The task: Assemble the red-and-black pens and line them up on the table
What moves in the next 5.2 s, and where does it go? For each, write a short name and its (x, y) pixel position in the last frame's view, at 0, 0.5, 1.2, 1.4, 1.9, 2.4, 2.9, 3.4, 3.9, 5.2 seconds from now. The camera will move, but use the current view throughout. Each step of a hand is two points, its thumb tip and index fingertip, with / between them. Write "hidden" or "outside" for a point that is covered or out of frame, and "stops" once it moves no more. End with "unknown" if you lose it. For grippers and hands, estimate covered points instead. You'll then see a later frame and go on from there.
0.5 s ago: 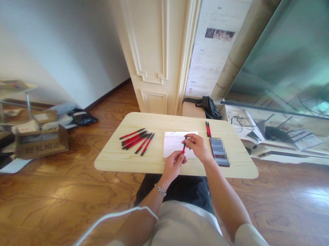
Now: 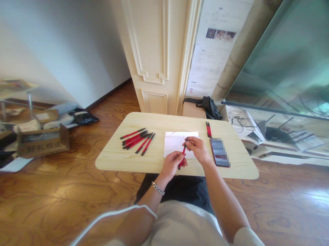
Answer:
red-and-black pen: (183, 153) (184, 154) (184, 153) (184, 153) (184, 153) (183, 153) (184, 153) (184, 152) (178, 148) (203, 144)
left hand: (184, 156)/(185, 157) (187, 157)/(184, 156) (186, 156)/(185, 157) (186, 156)/(185, 157) (186, 156)/(184, 156) (186, 156)/(184, 156) (186, 156)/(184, 157) (187, 156)/(185, 156) (182, 151)/(180, 149) (167, 151)/(168, 148)
right hand: (187, 143)/(186, 141) (183, 144)/(188, 148) (187, 141)/(186, 143) (189, 140)/(185, 140) (186, 141)/(186, 143) (188, 140)/(184, 140) (186, 140)/(185, 143) (186, 140)/(183, 141) (189, 150)/(187, 151) (215, 136)/(208, 140)

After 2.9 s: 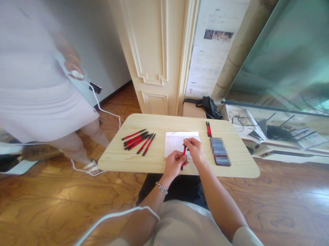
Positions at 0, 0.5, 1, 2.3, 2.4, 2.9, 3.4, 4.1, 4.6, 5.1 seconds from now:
red-and-black pen: (184, 152) (184, 152) (179, 148) (203, 144) (203, 145) (194, 146) (189, 148) (186, 150) (193, 146) (199, 144)
left hand: (186, 156)/(185, 157) (187, 155)/(185, 156) (182, 151)/(180, 149) (168, 151)/(168, 148) (168, 151)/(168, 148) (172, 155)/(172, 148) stops
right hand: (186, 140)/(185, 143) (186, 140)/(183, 141) (190, 150)/(188, 151) (215, 135)/(208, 140) (214, 135)/(207, 140) (206, 133)/(197, 140) (181, 147)/(183, 148) (179, 150)/(179, 151) (188, 143)/(186, 147) (211, 136)/(198, 141)

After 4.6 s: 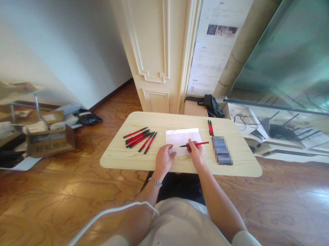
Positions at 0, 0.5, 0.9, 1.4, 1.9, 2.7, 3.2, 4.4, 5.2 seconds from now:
red-and-black pen: (194, 144) (200, 142) (199, 143) (195, 140) (184, 143) (192, 146) (198, 140) (214, 129) (213, 127)
left hand: (174, 153)/(173, 146) (173, 152)/(172, 146) (172, 151)/(172, 146) (175, 150)/(173, 146) (181, 144)/(181, 142) (190, 142)/(188, 143) (195, 142)/(192, 141) (182, 150)/(180, 148) (150, 147)/(147, 148)
right hand: (190, 141)/(188, 145) (213, 134)/(199, 139) (208, 134)/(201, 140) (204, 134)/(204, 134) (193, 145)/(194, 145) (194, 152)/(191, 150) (201, 145)/(200, 143) (213, 129)/(214, 130) (192, 148)/(190, 150)

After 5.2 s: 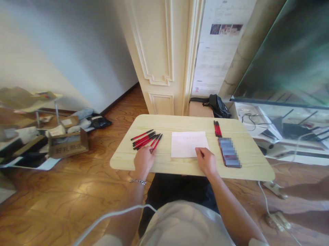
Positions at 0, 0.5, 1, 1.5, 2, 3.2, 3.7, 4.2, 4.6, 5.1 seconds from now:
red-and-black pen: (156, 143) (166, 143) (191, 148) (191, 150) (191, 150) (192, 150) (189, 154) (191, 155) (191, 161) (191, 161)
left hand: (156, 149)/(153, 150) (167, 152)/(165, 154) (192, 157)/(190, 156) (177, 152)/(176, 151) (173, 152)/(173, 151) (174, 152)/(174, 151) (190, 153)/(192, 156) (193, 155)/(193, 158) (194, 156)/(193, 159) (194, 156)/(194, 154)
right hand: (198, 150)/(196, 152) (196, 151)/(194, 150) (192, 147)/(191, 146) (190, 149)/(190, 150) (205, 149)/(203, 152) (189, 145)/(193, 147) (191, 149)/(188, 152) (194, 142)/(190, 146) stops

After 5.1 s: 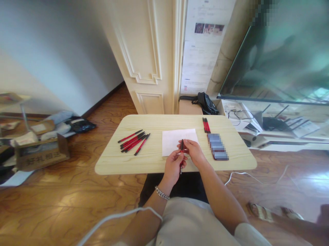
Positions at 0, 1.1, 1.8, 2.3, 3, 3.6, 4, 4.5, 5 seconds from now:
red-and-black pen: (181, 159) (181, 159) (181, 160) (179, 163) (174, 165) (177, 165) (177, 165) (179, 166) (179, 166)
black pen grip section: hidden (182, 144) (182, 143) (185, 135) (176, 146) (178, 145) stops
thin pen refill: hidden hidden hidden (181, 148) (174, 150) (179, 151) (177, 150) (179, 153) (186, 143)
left hand: (184, 153)/(184, 151) (183, 154)/(184, 153) (184, 154)/(184, 152) (182, 156)/(183, 154) (176, 157)/(176, 154) (180, 158)/(181, 155) (179, 157)/(179, 155) (181, 158)/(182, 155) (181, 157)/(182, 155)
right hand: (184, 141)/(180, 143) (182, 143)/(182, 144) (182, 143)/(181, 143) (186, 133)/(184, 135) (176, 141)/(178, 144) (181, 140)/(181, 144) (181, 144)/(183, 147) (180, 152)/(179, 154) (185, 141)/(186, 143)

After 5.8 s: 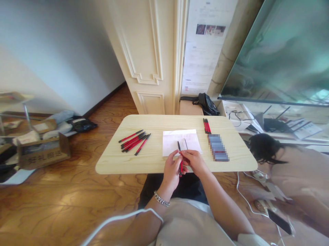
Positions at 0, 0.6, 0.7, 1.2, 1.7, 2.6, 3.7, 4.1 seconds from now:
red-and-black pen: (181, 166) (182, 169) (182, 169) (183, 163) (185, 158) (194, 144) stops
left hand: (182, 155)/(179, 150) (184, 157)/(184, 154) (184, 157)/(184, 154) (182, 153)/(180, 151) (185, 154)/(182, 149) (174, 152)/(173, 151) (161, 151)/(159, 150) (166, 152)/(165, 150)
right hand: (183, 152)/(179, 156) (190, 140)/(189, 142) (190, 141)/(189, 143) (191, 143)/(190, 144) (187, 157)/(186, 156) (197, 141)/(197, 144) (192, 139)/(194, 142) (193, 136)/(194, 141)

